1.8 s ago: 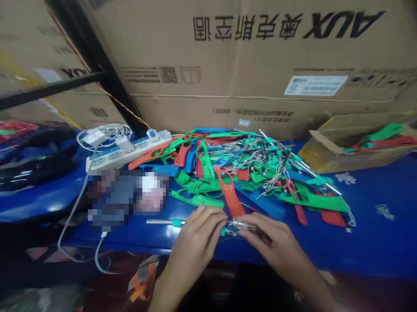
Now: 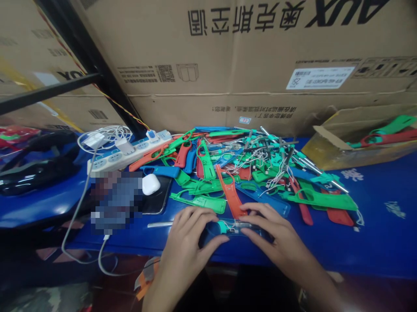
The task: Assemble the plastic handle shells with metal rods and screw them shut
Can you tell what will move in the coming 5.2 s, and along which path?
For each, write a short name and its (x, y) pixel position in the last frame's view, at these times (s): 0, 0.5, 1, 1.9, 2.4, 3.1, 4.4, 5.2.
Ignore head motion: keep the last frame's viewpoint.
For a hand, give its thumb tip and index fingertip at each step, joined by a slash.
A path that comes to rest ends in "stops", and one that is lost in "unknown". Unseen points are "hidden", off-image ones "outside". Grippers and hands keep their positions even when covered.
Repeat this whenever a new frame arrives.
blue plastic handle shell half: (267, 200) (267, 200) (267, 200) (267, 200) (267, 200) (266, 201) (302, 201) (266, 211)
left hand: (226, 237)/(219, 222) (224, 236)/(218, 221) (225, 235)/(218, 221) (225, 235)/(218, 221) (225, 237)/(219, 222) (223, 237)/(217, 219) (199, 226)/(210, 218) (211, 227)/(217, 220)
right hand: (246, 228)/(236, 223) (249, 228)/(239, 226) (251, 230)/(235, 224) (255, 230)/(228, 226) (251, 230)/(231, 215) (270, 210)/(263, 198) (311, 205)/(303, 216) (272, 218)/(264, 215)

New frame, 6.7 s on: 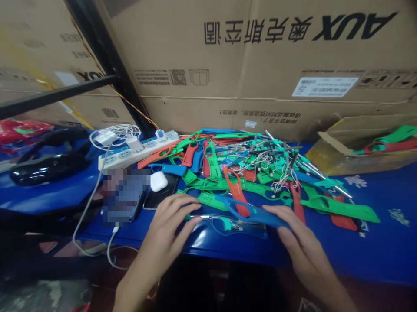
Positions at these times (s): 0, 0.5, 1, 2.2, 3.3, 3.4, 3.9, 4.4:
blue lighter body with metal rod: (227, 225) (226, 226) (226, 225) (223, 234) (228, 230) stops
blue plastic handle shell half: (244, 211) (234, 218) (235, 218) (242, 260) (271, 242) (269, 230) (243, 228) (236, 230)
left hand: (198, 218)/(204, 209) (203, 217)/(211, 214) (206, 218)/(209, 217) (203, 231)/(211, 228) (205, 229)/(213, 225) (206, 230)/(213, 223) (203, 227)/(212, 224) (206, 225)/(213, 225)
right hand: (276, 225)/(262, 209) (269, 229)/(255, 210) (269, 227)/(255, 210) (235, 236)/(230, 236) (269, 257)/(266, 216) (273, 246)/(266, 218) (252, 237)/(252, 218) (246, 239)/(244, 220)

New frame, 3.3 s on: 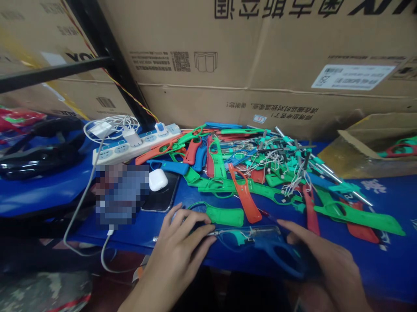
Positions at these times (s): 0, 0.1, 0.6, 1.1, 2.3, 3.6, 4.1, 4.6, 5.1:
blue lighter body with metal rod: (235, 238) (235, 238) (233, 238) (235, 240) (237, 240) (236, 240) (252, 250) (228, 283) (243, 303)
blue plastic handle shell half: (283, 254) (282, 241) (252, 237) (244, 239) (244, 239) (243, 242) (261, 261) (233, 311) outside
left hand: (209, 236)/(218, 232) (210, 236)/(218, 230) (207, 233)/(217, 230) (210, 231)/(218, 231) (210, 232)/(218, 224) (209, 227)/(216, 226) (187, 292)/(155, 248) (226, 261)/(246, 272) (244, 272)/(258, 294)
right hand: (281, 271)/(278, 224) (287, 261)/(278, 226) (264, 249)/(262, 226) (257, 251)/(253, 228) (257, 252)/(255, 231) (263, 251)/(249, 232) (264, 300)/(255, 257) unknown

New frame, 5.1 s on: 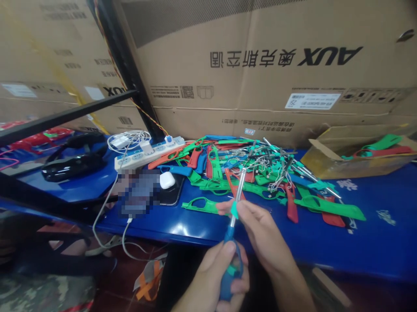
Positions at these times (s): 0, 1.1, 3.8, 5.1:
blue lighter body with metal rod: (229, 256) (240, 270) (192, 192) (201, 203)
blue plastic handle shell half: (227, 273) (236, 289) (198, 202) (206, 211)
left hand: (231, 236)/(243, 258) (245, 249)/(258, 290) (182, 189)/(191, 178) (190, 187)/(201, 184)
right hand: (233, 204)/(220, 208) (244, 237)/(231, 242) unknown

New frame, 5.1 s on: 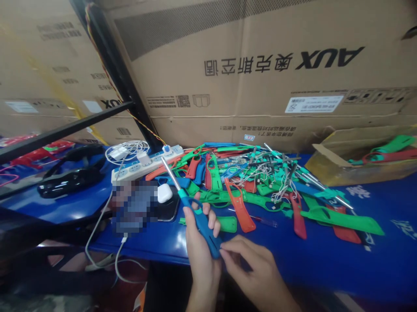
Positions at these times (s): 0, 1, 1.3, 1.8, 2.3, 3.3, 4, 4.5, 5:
blue lighter body with metal rod: (200, 220) (201, 220) (202, 221) (203, 221) (204, 221) (205, 220) (206, 218) stops
screwdriver with red and clear handle: (262, 220) (266, 225) (287, 233) (263, 246) (264, 247) (260, 245) (261, 244) (262, 252) (262, 249)
left hand: (188, 204)/(199, 199) (188, 205)/(202, 200) (189, 204)/(204, 200) (191, 204)/(206, 200) (193, 204)/(207, 200) (194, 203)/(208, 200) (196, 203)/(211, 199) (198, 201)/(212, 200) (200, 201)/(215, 200)
right hand: (225, 252)/(221, 257) (265, 226)/(264, 221) (289, 233)/(287, 230) (280, 231)/(269, 232) (279, 239)/(268, 237) (256, 243)/(265, 222) (275, 239)/(270, 216) (276, 246)/(271, 238) (277, 241)/(267, 228)

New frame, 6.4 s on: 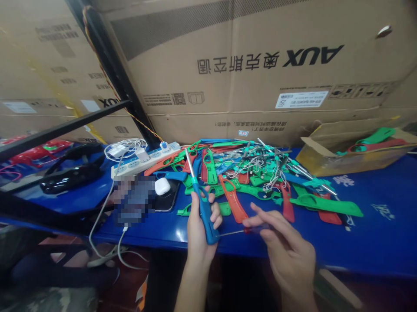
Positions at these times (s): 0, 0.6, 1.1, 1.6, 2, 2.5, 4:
screwdriver with red and clear handle: (249, 230) (247, 225) (248, 223) (246, 224) (249, 224) (244, 226) (245, 222)
right hand: (258, 226)/(254, 213) (254, 224)/(254, 210) (258, 222)/(256, 204) (259, 220)/(252, 207) (253, 217)/(253, 209) (254, 223)/(252, 214) (254, 215)/(251, 203)

